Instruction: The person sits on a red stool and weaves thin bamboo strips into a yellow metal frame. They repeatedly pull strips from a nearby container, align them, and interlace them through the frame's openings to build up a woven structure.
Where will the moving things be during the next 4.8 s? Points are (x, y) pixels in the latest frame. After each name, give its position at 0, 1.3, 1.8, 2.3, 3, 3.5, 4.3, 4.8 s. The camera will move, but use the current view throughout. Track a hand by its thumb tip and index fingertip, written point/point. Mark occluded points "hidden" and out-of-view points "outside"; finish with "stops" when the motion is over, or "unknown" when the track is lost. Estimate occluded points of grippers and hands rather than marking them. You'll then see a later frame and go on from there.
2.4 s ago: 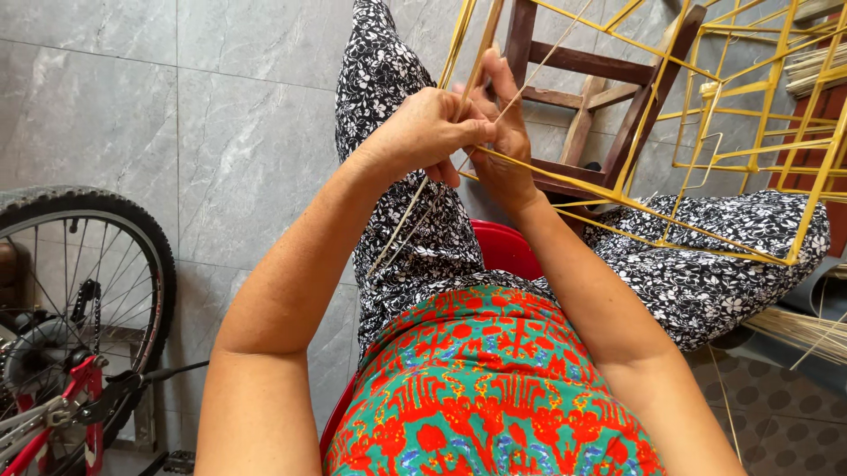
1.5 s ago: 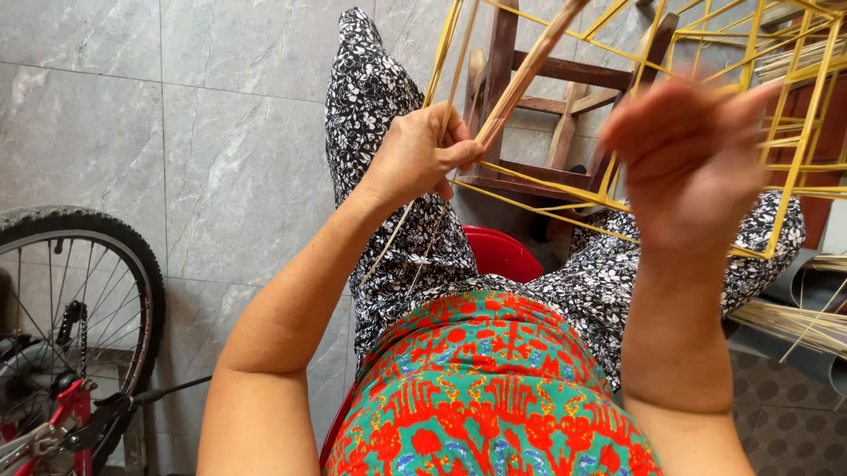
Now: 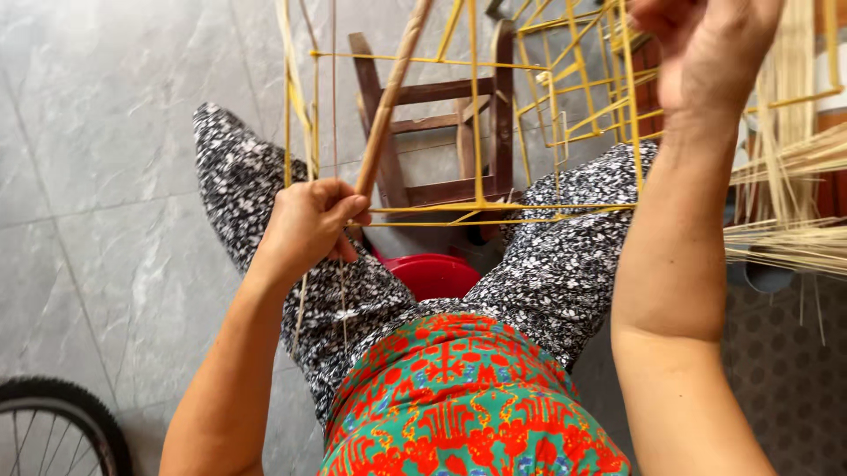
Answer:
yellow metal frame: (474, 99) (468, 123) (470, 153) (469, 149) (470, 140) stops
flat tan wrapping strip: (390, 93) (378, 106) (363, 135) (362, 135) (371, 125) (364, 139) (386, 129) (444, 233)
thin bamboo strip: hidden hidden (416, 141) (368, 161) (370, 146) (352, 127) (350, 136) (347, 139)
left hand: (361, 199)/(364, 209) (361, 190)/(360, 197) (357, 183)/(360, 188) (360, 184)/(359, 193) (355, 191)/(374, 188) (364, 189)/(364, 209) (375, 194)/(363, 205) (340, 183)/(338, 174)

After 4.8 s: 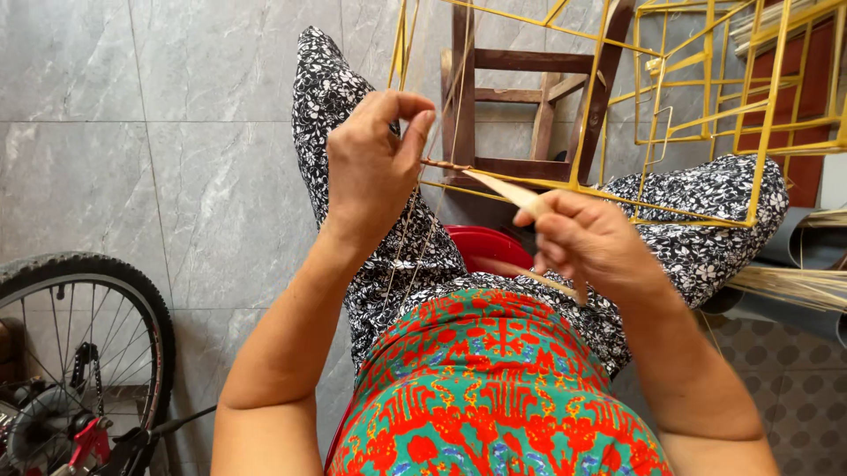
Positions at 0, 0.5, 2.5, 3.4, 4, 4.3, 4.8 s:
yellow metal frame: (586, 95) (588, 80) (588, 70) (578, 106) (570, 134) (571, 147) (570, 148)
flat tan wrapping strip: (527, 201) (563, 39) (533, 41) (499, 77) (490, 96) (483, 110) (481, 114)
thin bamboo strip: hidden hidden outside (560, 108) (520, 129) (484, 144) (488, 137)
left hand: (435, 124)/(434, 115) (463, 165)/(459, 164) (468, 152)/(461, 168) (471, 145)/(467, 154) (476, 146)/(468, 155) (476, 147)/(467, 151) (471, 149)/(464, 140)
right hand: (548, 214)/(529, 222) outside outside (632, 54)/(639, 50) (557, 78)/(562, 75) (488, 133)/(495, 125) (485, 152)/(489, 149)

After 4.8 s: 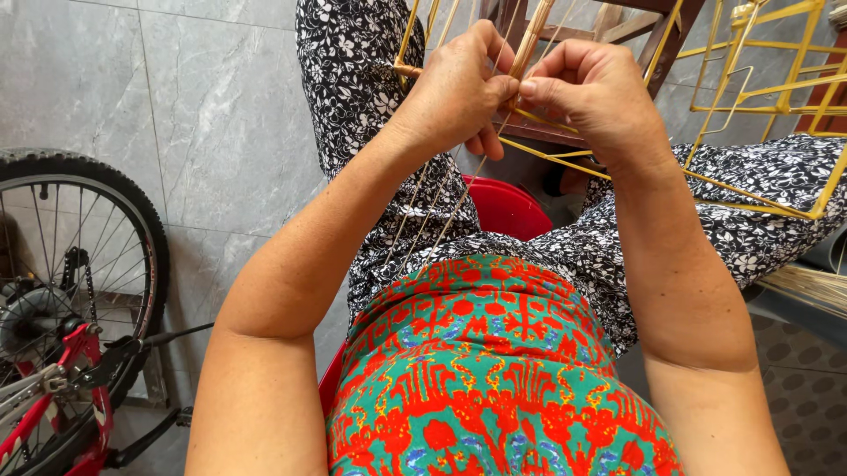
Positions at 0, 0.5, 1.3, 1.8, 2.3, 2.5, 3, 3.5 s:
yellow metal frame: (635, 93) (647, 67) (662, 54) (667, 35) (676, 36) (684, 23) outside outside
flat tan wrapping strip: (532, 34) (551, 0) (540, 154) outside (595, 165) (675, 85) outside outside
thin bamboo strip: (536, 66) (555, 33) outside outside (569, 2) outside stops
left hand: (511, 80)/(504, 68) (509, 83)/(521, 75) (513, 99)/(516, 98) (533, 88)/(509, 102) (516, 70)/(517, 67) (517, 86)/(530, 28) (525, 102)/(514, 118) (527, 95)/(514, 112)
right hand: (526, 86)/(533, 83) (514, 164)/(517, 131) (565, 161)/(545, 196) (531, 152)/(551, 109) (623, 174)/(598, 192) (777, 106)/(699, 113) outside outside

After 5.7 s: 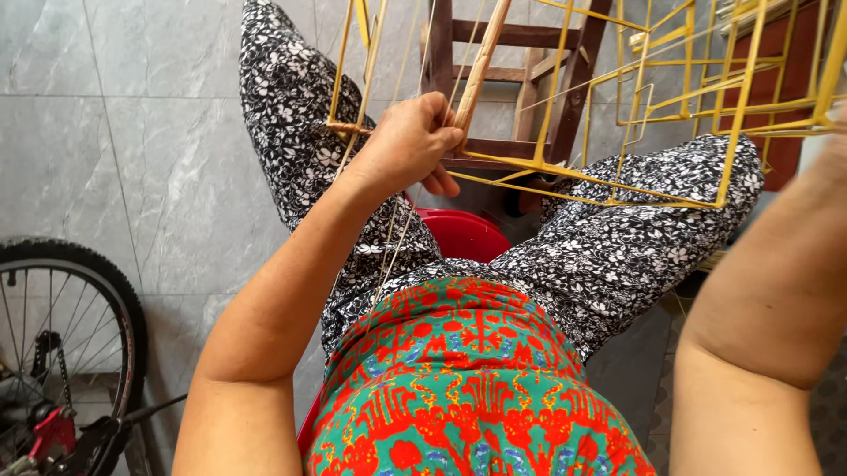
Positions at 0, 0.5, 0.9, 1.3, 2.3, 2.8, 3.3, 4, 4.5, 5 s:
yellow metal frame: (552, 86) (544, 104) (544, 104) (548, 101) (546, 92) (548, 91) (546, 92) (553, 83) (557, 52) (551, 45)
flat tan wrapping strip: (482, 59) (476, 72) (474, 74) (470, 74) (463, 48) (560, 155) (468, 175) (646, 27) (532, 50) (533, 35)
thin bamboo strip: (648, 59) (496, 70) (507, 72) (491, 85) (497, 74) (460, 66) (516, 74) (497, 52) stops
left hand: (460, 131)/(452, 138) (462, 130)/(456, 133) (459, 129)/(454, 123) (457, 130)/(451, 124) (466, 128)/(462, 145) (471, 151)/(454, 141) (469, 140)/(456, 168) (462, 160)/(467, 104) (478, 147)/(474, 166) (472, 144)/(469, 162)
right hand: (807, 6)/(809, 6) (504, 49)/(503, 50) (516, 53)/(512, 56) (494, 74)/(493, 75) (446, 139)/(440, 121) (597, 148)/(552, 167) (476, 187)/(484, 155) (706, 29)/(654, 43) outside outside

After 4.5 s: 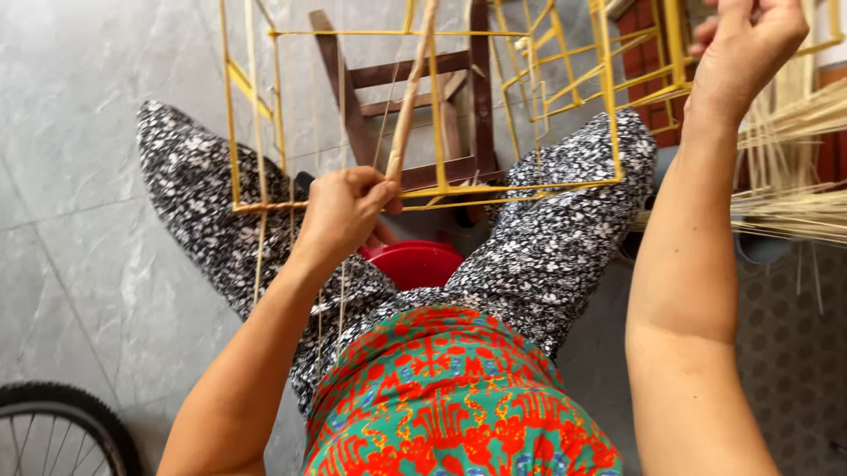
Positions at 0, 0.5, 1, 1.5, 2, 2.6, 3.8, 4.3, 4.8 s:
yellow metal frame: (434, 86) (428, 81) (428, 80) (428, 80) (430, 102) (431, 97) (426, 77) (428, 80) (433, 105)
flat tan wrapping strip: (412, 90) (409, 77) (409, 79) (409, 83) (386, 105) (378, 99) (373, 73) (375, 79) (386, 104)
thin bamboo strip: hidden hidden (797, 36) (795, 57) (511, 71) (549, 62) hidden hidden hidden
left hand: (391, 185)/(395, 202) (385, 184)/(390, 200) (387, 182)/(389, 194) (388, 180)/(386, 189) (390, 178)/(386, 187) (390, 180)/(384, 186) (382, 180)/(378, 189) (384, 180)/(379, 189) (389, 176)/(384, 183)
right hand: outside (740, 24)/(745, 26) (790, 27)/(792, 18) (823, 38)/(832, 40) (573, 18)/(571, 17) (588, 25)/(591, 18) (691, 5)/outside outside outside

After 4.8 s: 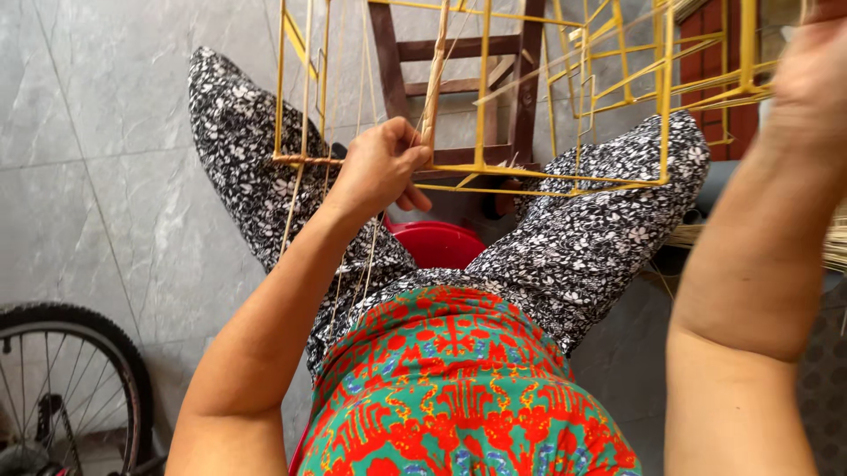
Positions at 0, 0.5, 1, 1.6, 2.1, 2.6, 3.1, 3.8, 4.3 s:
yellow metal frame: (483, 79) (482, 106) (483, 121) (480, 114) (482, 108) (479, 108) (485, 102) (490, 90) (482, 71)
flat tan wrapping strip: (435, 73) (435, 90) (433, 107) (432, 93) (389, 112) (525, 111) (451, 187) (538, 108) (507, 71)
thin bamboo strip: (582, 50) (465, 90) (437, 162) (435, 149) (437, 133) (426, 120) (464, 121) (466, 110) (535, 61)
left hand: (428, 148)/(421, 156) (430, 145)/(425, 150) (430, 146)/(426, 148) (425, 149)/(429, 140) (434, 148)/(432, 162) (447, 163)/(426, 160) (439, 164)/(433, 187) (438, 166)/(444, 142) (455, 161)/(455, 168)
right hand: outside (476, 51)/(475, 55) (425, 218)/(413, 224) (433, 219)/(413, 215) (428, 165)/(416, 176) (558, 115)/(507, 120) (450, 208)/(454, 188) (540, 77)/(497, 88) (679, 4)/(667, 31)

